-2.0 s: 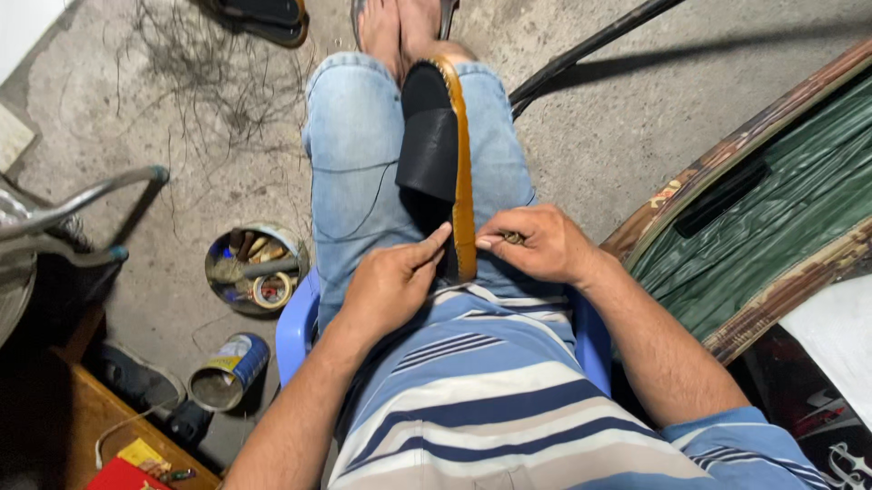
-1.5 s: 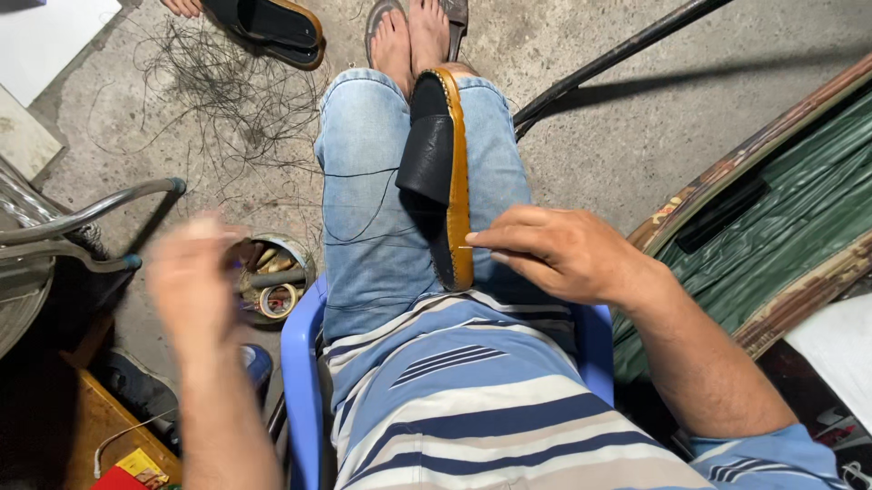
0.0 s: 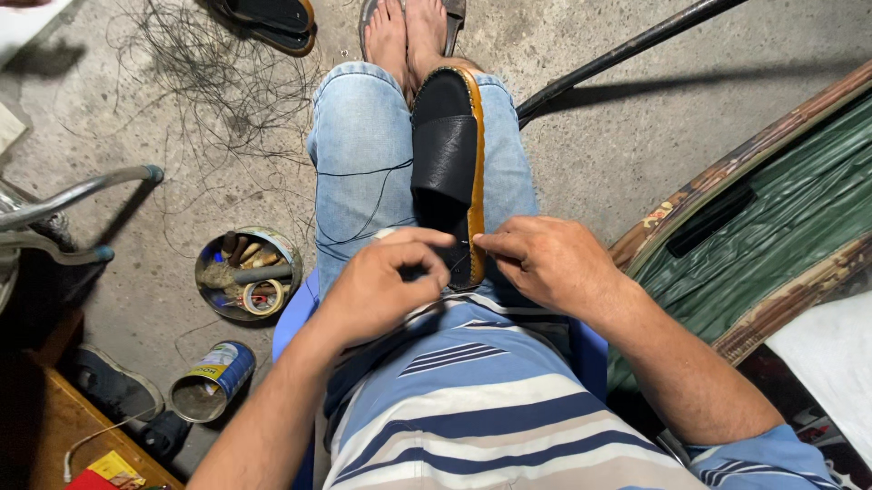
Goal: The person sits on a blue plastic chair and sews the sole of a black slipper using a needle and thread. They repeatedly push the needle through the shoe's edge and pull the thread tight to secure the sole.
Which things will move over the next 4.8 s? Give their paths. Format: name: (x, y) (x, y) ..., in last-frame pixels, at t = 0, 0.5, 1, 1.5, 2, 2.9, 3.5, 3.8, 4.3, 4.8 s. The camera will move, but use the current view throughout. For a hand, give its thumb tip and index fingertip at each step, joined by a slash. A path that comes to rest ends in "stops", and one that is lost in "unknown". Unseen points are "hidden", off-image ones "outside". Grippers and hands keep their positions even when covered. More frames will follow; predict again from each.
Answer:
wooden-handled sewing awl: (499, 249) (503, 248) (524, 238) (481, 252) (545, 228) (531, 244) (504, 250) (506, 249) (505, 247) (509, 241)
black sewing thread: (365, 231) (372, 225) (371, 223) (370, 225) (382, 228) (371, 233) (365, 245) stops
left hand: (444, 278)/(443, 279) (464, 254)/(481, 225) (461, 263)/(476, 220) (440, 259)/(438, 221) (434, 270)/(444, 255) (456, 264)/(459, 226) (289, 239)/(294, 245) (458, 263)/(455, 245) (467, 253)/(468, 248) (474, 250)/(476, 245)
right hand: (495, 259)/(477, 248) (505, 263)/(482, 248) (497, 243)/(495, 243) (458, 255)/(449, 245) (548, 210)/(540, 180) (503, 247)/(496, 243) (502, 257)/(479, 243) (504, 254)/(476, 241) (508, 256)/(481, 241) (505, 243)/(484, 235)

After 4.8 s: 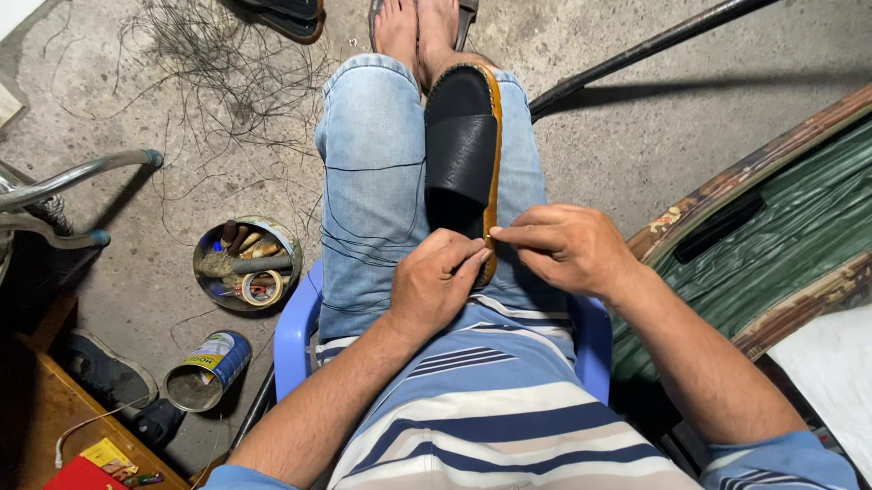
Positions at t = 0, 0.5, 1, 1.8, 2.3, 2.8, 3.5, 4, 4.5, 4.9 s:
wooden-handled sewing awl: (520, 244) (515, 251) (513, 249) (529, 246) (718, 153) (528, 236) (530, 241) (516, 246) (518, 242) (518, 238)
black sewing thread: (375, 242) (377, 224) (384, 231) (392, 232) (447, 239) (386, 238) (385, 233) (378, 226) (377, 242) (376, 240)
left hand: (484, 252)/(486, 246) (454, 275)/(448, 271) (467, 251)/(479, 220) (464, 276)/(471, 215) (438, 244)/(444, 232) (435, 293)/(451, 301) (470, 269)/(477, 253) (429, 254)/(445, 227) (491, 249)/(489, 244) (482, 247)/(484, 243)
right hand: (516, 245)/(495, 236) (505, 254)/(490, 245) (504, 253)/(488, 242) (510, 252)/(498, 257) (743, 100)/(740, 108) (497, 238)/(494, 236) (513, 250)/(496, 237) (508, 249)/(484, 238) (517, 255)/(497, 240) (505, 239)/(489, 229)

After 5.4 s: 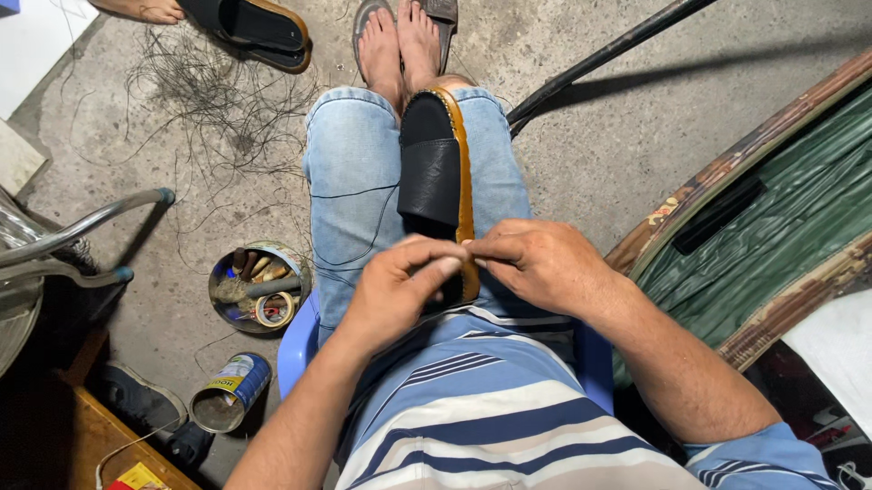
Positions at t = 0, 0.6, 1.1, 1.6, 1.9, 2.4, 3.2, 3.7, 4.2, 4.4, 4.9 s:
wooden-handled sewing awl: (496, 255) (514, 251) (487, 258) (489, 256) (487, 256) (533, 255) (495, 248) (464, 265) (771, 137) (511, 243) (506, 241)
black sewing thread: (365, 245) (368, 244) (365, 250) (365, 254) (362, 254) (361, 250) (365, 253) (363, 256) (450, 248) (370, 251) (368, 248)
left hand: (447, 260)/(460, 248) (438, 272)/(431, 254) (443, 272)/(432, 273) (454, 266)/(445, 268) (432, 258)/(418, 254) (437, 251)/(453, 219) (449, 301)/(436, 255) (441, 301)/(429, 240) (411, 279)/(412, 257) (417, 287)/(429, 278) (440, 270)/(444, 243)
right hand: (478, 259)/(463, 249) (519, 264)/(493, 247) (488, 263)/(457, 251) (480, 262)/(465, 249) (475, 261)/(463, 251) (526, 264)/(503, 242) (475, 258)/(471, 262) (441, 269)/(433, 259) (793, 79)/(824, 53) (517, 222)/(516, 191) (476, 246)/(470, 244)

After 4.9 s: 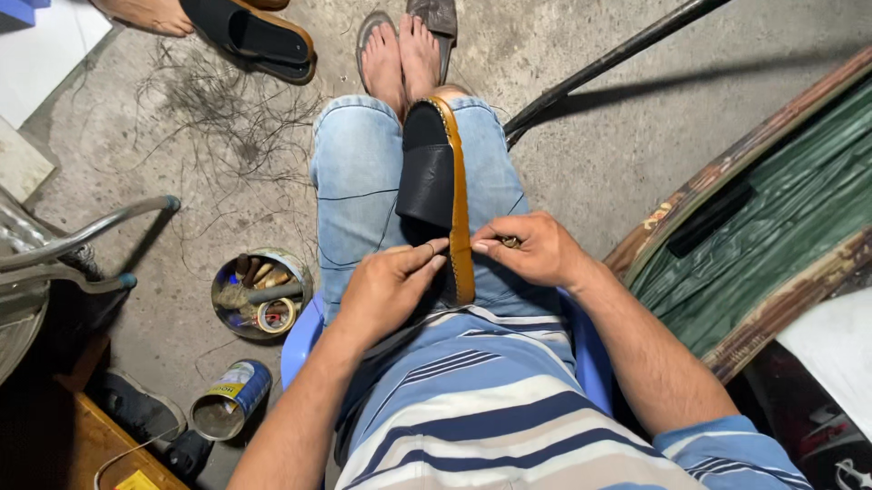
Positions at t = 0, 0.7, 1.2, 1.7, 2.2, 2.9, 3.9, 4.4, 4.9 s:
wooden-handled sewing awl: (505, 242) (496, 257) (493, 252) (496, 240) (493, 251) (506, 245) (693, 153) (508, 237) (518, 252)
black sewing thread: (375, 248) (368, 249) (367, 250) (360, 250) (368, 249) (370, 246) (454, 241) (386, 245) (380, 249)
left hand: (444, 269)/(447, 244) (222, 239)/(208, 223) (458, 261)/(461, 256) (464, 255)/(466, 249) (449, 260)/(457, 252) (439, 258)/(456, 223) (420, 263)/(427, 252) (416, 301)/(433, 295) (444, 274)/(443, 238)
right hand: (477, 247)/(471, 245) (496, 260)/(465, 246) (494, 261)/(467, 248) (487, 252)/(470, 239) (483, 255)/(467, 246) (480, 255)/(474, 241) (686, 106)/(696, 101) (482, 240)/(474, 238) (490, 256)/(492, 257)

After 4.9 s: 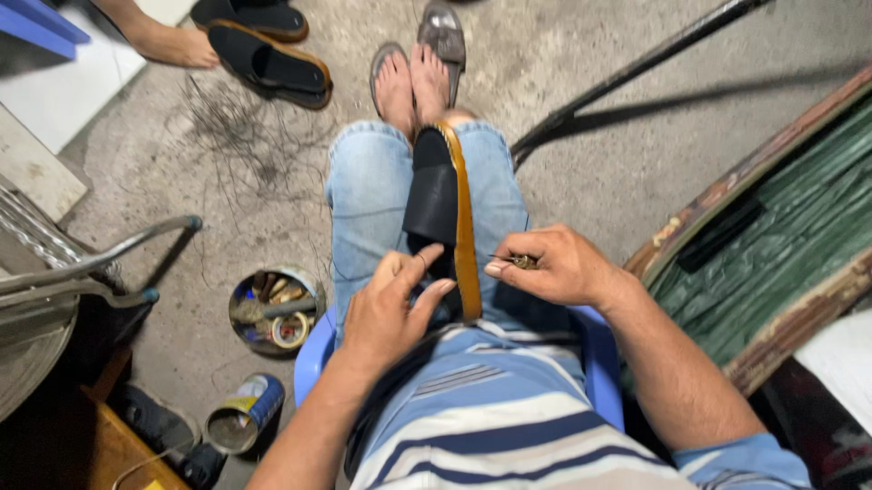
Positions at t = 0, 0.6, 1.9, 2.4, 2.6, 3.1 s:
wooden-handled sewing awl: (519, 260) (497, 257) (500, 254) (498, 255) (497, 256) (507, 247)
left hand: (447, 283)/(446, 247) (326, 261)/(328, 245) (461, 267)/(462, 260) (448, 258)/(447, 246) (453, 267)/(447, 252) (440, 257)/(460, 230)
right hand: (491, 264)/(493, 265) (491, 261)/(464, 249) (487, 258)/(471, 248) (485, 259)/(469, 250) (483, 259)/(467, 250) (485, 262)/(478, 246)

